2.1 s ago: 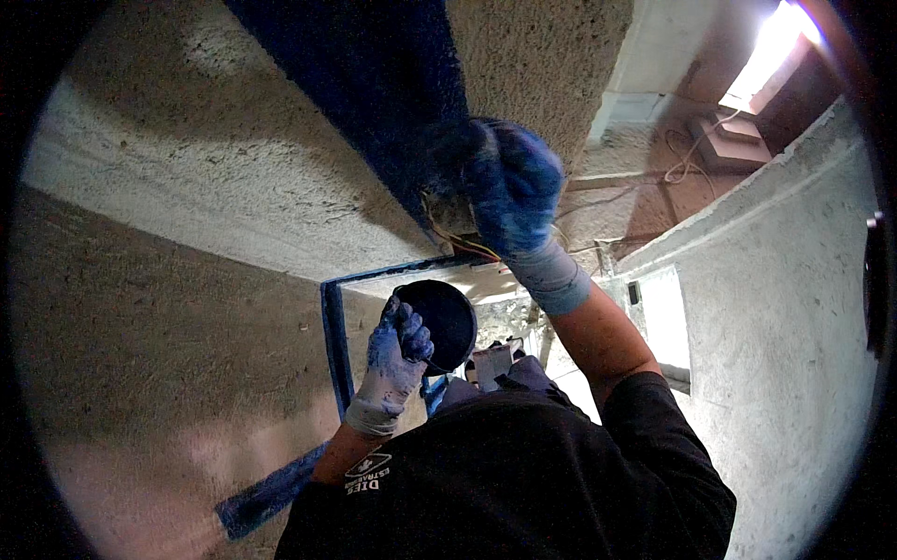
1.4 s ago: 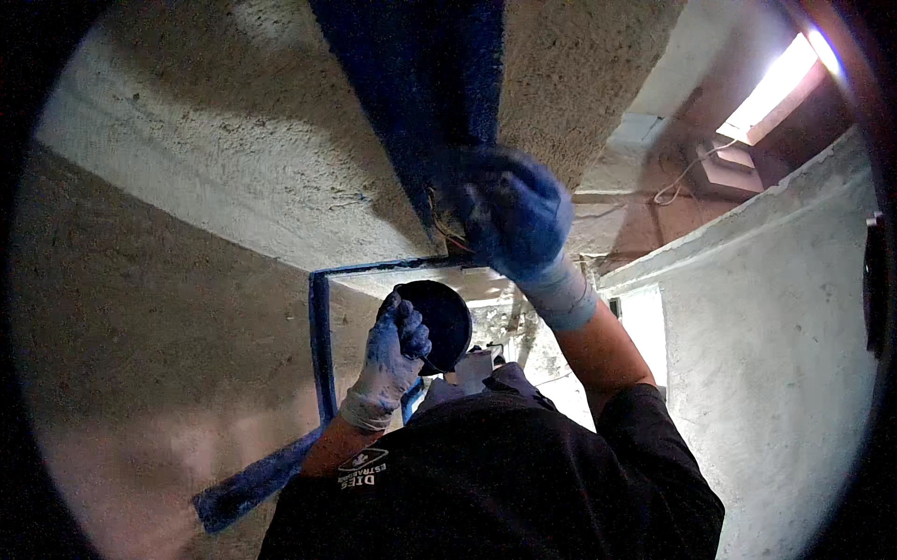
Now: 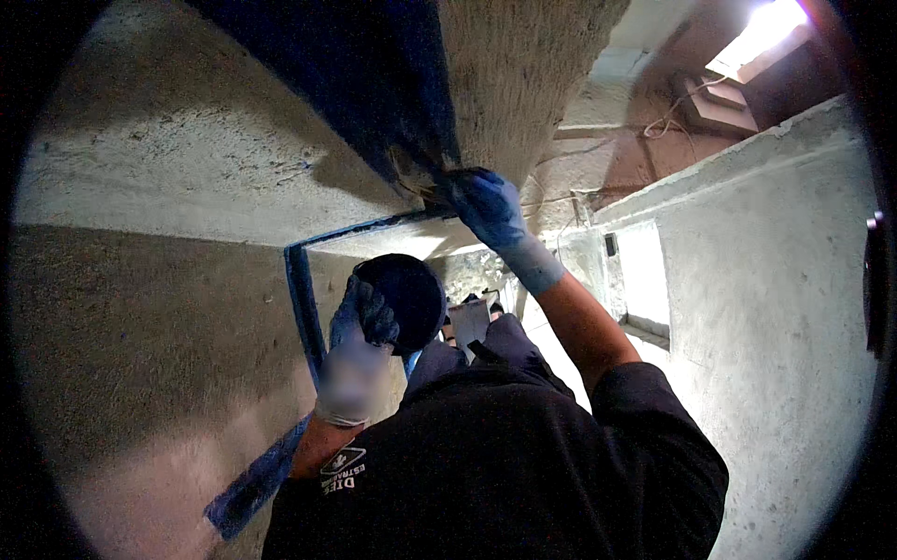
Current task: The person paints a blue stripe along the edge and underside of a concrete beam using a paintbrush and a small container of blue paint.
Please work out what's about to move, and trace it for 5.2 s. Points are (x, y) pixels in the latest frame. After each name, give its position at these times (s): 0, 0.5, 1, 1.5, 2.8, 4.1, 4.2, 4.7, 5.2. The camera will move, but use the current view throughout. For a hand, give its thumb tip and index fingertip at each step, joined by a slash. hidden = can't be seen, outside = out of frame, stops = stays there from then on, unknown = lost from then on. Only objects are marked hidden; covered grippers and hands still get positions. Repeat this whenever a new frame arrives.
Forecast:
small dark paint bucket: (401, 301) (405, 295) (410, 297) (414, 293) (403, 285) (372, 305) stops
paintbrush coated in blue paint: (428, 165) (442, 161) (439, 169) (445, 157) (427, 199) (440, 181) (440, 185) (460, 185) (453, 173)
left hand: (375, 301)/(376, 295) (361, 289)/(360, 285) (355, 283)/(363, 300) (360, 274)/(367, 297) (373, 255)/(384, 272) (344, 286)/(356, 285) (345, 286)/(354, 285) (348, 288)/(355, 299) (353, 281)/(352, 301)
right hand: (451, 191)/(446, 184) (453, 171)/(450, 171) (445, 172)/(446, 179) (450, 162)/(450, 170) (462, 247)/(449, 248) (442, 216)/(438, 213) (447, 229)/(443, 224) (457, 232)/(456, 222) (460, 238)/(456, 227)

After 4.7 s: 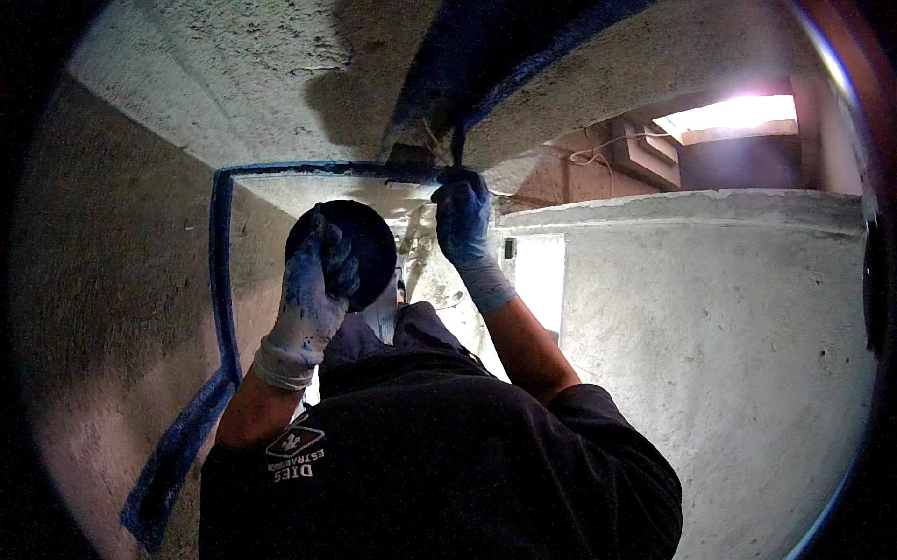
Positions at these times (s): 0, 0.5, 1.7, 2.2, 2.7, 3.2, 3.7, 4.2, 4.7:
small dark paint bucket: (349, 253) (354, 248) (342, 261) (325, 268) (318, 268) (366, 267) (381, 258) (403, 245) (373, 236)
paintbrush coated in blue paint: (458, 148) (486, 133) (358, 249) (339, 251) (332, 255) (381, 254) (392, 255) (410, 242) (384, 237)
yellow and red electrical wires: (439, 144) (439, 144) (466, 154) (528, 9) (532, 14) (439, 89) stops
left hand: (319, 223)/(326, 238) (332, 215)/(328, 239) (296, 229)/(302, 251) (282, 243)/(283, 266) (283, 232)/(283, 262) (326, 226)/(328, 259) (345, 234)/(347, 262) (367, 225)/(374, 246) (357, 213)/(356, 231)
right hand: (439, 193)/(441, 184) (468, 197)/(473, 185) (450, 153)/(444, 139) (486, 47)/(486, 33) (488, 47)/(488, 31) (560, 150)/(548, 133) (578, 60)/(560, 47) (567, 60)/(554, 46) (616, 68)/(606, 56)

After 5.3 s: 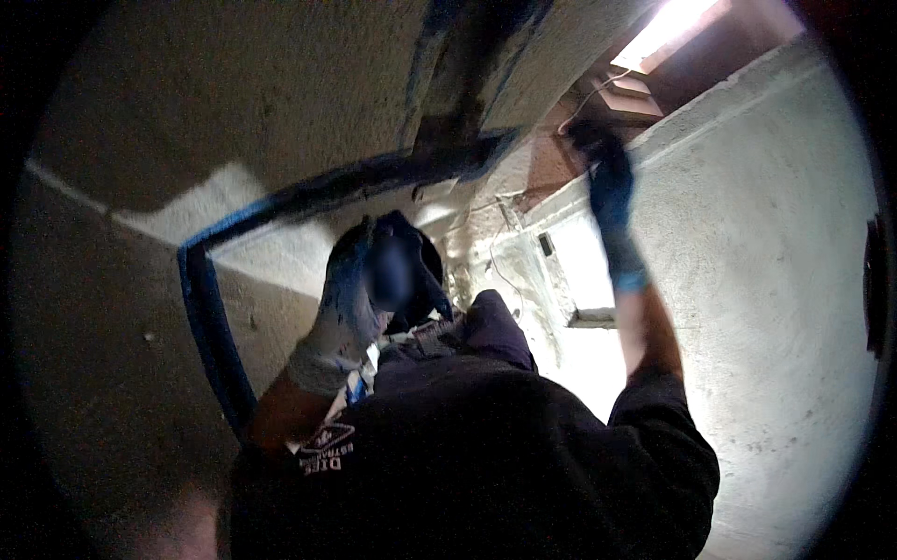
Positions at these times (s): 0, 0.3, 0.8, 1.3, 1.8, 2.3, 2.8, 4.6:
small dark paint bucket: (388, 274) (419, 260) (458, 239) (447, 243) (453, 243) (433, 251) (432, 254) (430, 260)
paintbrush coated in blue paint: (416, 265) (444, 250) (447, 216) (480, 226) (507, 216) (606, 8) (591, 6) (516, 94)
left hand: (370, 227)/(368, 256) (396, 213)/(404, 226) (429, 203)/(444, 208) (427, 202)/(436, 217) (427, 204)/(429, 225) (422, 212)/(414, 237) (425, 217)/(415, 238) (410, 225)/(407, 250)
right hand: (584, 150)/(582, 124) (470, 288)/(449, 272) (458, 215)/(452, 208) (489, 205)/(482, 209) (535, 196)/(510, 204) (656, 85)/(634, 55) (651, 69)/(631, 38) (534, 154)/(524, 138)

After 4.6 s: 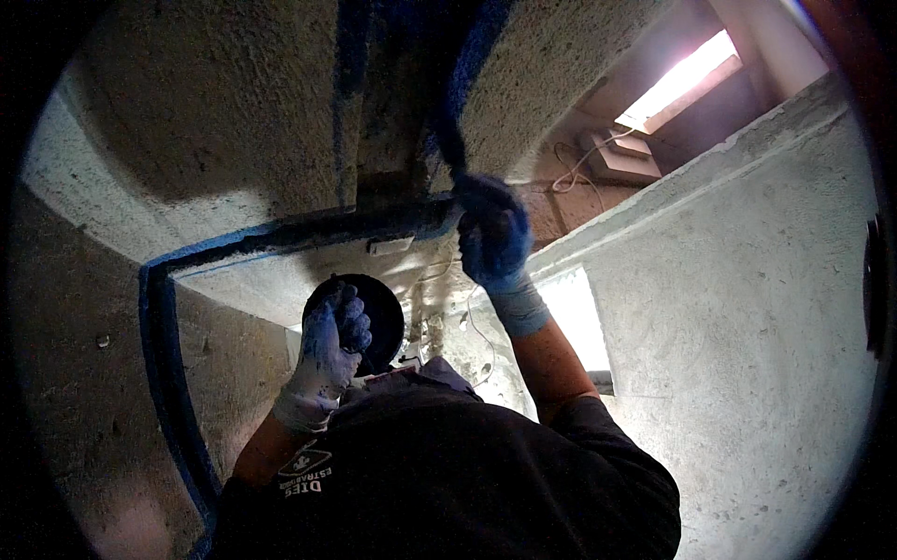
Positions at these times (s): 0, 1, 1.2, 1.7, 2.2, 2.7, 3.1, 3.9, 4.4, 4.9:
small dark paint bucket: (359, 322) (357, 322) (359, 319) (360, 325) (357, 326) (346, 333) (341, 334) stops
paintbrush coated in blue paint: (454, 157) (448, 173) (443, 218) (435, 215) (410, 184) (378, 189) (387, 134) (367, 210) (400, 84) (403, 106)
left hand: (344, 285)/(337, 309) (332, 288)/(335, 305) (333, 289)/(342, 300) (333, 294)/(344, 293) (332, 289)/(330, 311) (329, 295)/(327, 320) (323, 297)/(326, 318) (317, 295)/(318, 319) (319, 303)/(314, 318) (313, 297)/(317, 318)
right hand: (467, 225)/(459, 206) (461, 248)/(459, 229) (456, 267)/(451, 251) (449, 262)/(440, 249) (439, 255)/(429, 238) (397, 251)/(395, 229) (403, 214)/(408, 178) (389, 268)/(385, 250) (419, 176)/(421, 140) (436, 163)/(441, 123)

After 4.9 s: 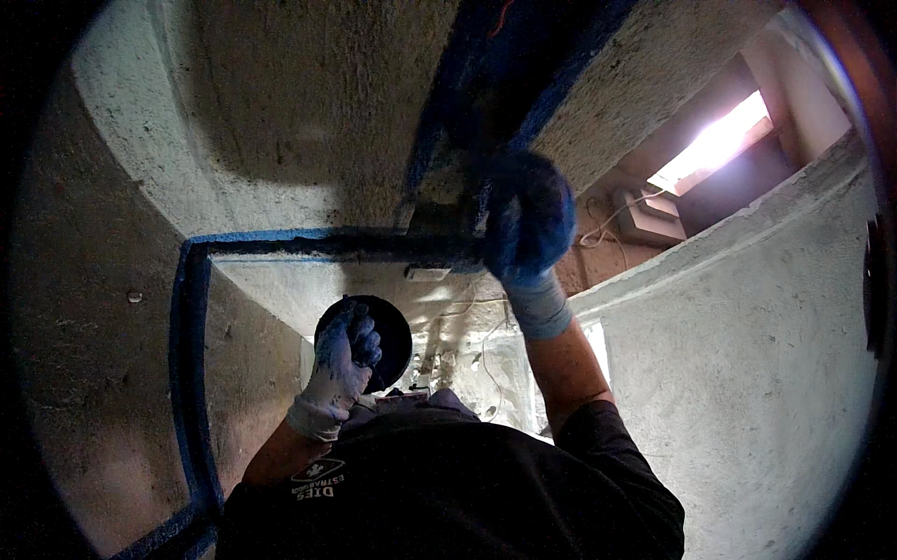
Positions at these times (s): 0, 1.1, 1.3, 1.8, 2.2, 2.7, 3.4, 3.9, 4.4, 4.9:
paintbrush coated in blue paint: (476, 147) (438, 207) (430, 259) (378, 300) (413, 318) (441, 202) (426, 210) (416, 247) (413, 255) (416, 260)
left hand: (351, 305)/(352, 325) (351, 308)/(352, 323) (345, 316)/(363, 307) (357, 298)/(365, 309) (362, 297)/(368, 303) (353, 303)/(357, 319) (340, 316)/(352, 320) (337, 318)/(350, 320) (335, 333)/(337, 312) (334, 318)/(341, 310)
right hand: (498, 200)/(505, 167) (448, 279)/(449, 259) (454, 303)/(445, 294) (383, 312)/(377, 304) (429, 313)/(421, 312) (448, 271)/(450, 252) (436, 271)/(437, 260) (424, 292)/(417, 285) (424, 298)/(416, 290) (421, 307)/(414, 297)

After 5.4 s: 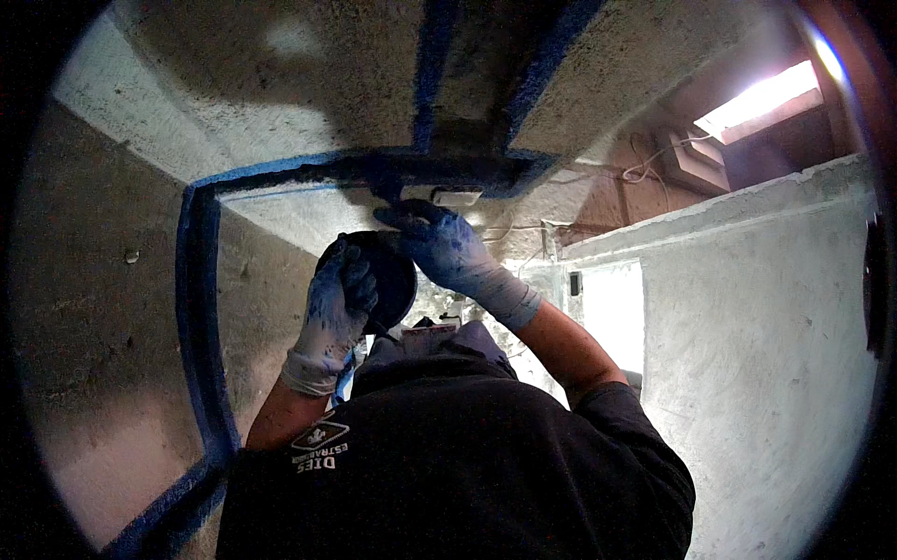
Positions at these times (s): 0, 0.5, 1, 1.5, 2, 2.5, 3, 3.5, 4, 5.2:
small dark paint bucket: (371, 283) (360, 283) (353, 286) (395, 278) (425, 262) (443, 256) (427, 278) (416, 281) stops
paintbrush coated in blue paint: (388, 188) (409, 181) (366, 174) (401, 250) (446, 240) (502, 108) (490, 65) (537, 12) outside (507, 64)
left hand: (352, 266)/(350, 240) (325, 258)/(340, 255) (319, 254)/(330, 255) (359, 234)/(366, 250) (402, 210)/(410, 231) (405, 215)/(415, 230) (390, 236)/(394, 258) (373, 239)/(383, 256) (377, 240)/(385, 261) (378, 247)/(384, 265)
right hand: (405, 244)/(390, 227) (404, 236)/(390, 222) (380, 229)/(370, 219) (402, 253)/(397, 249) (452, 242)/(451, 241) (562, 157)/(544, 143) (511, 94)/(505, 86) (560, 32)/(546, 17) (581, 15)/outside (524, 100)/(527, 94)

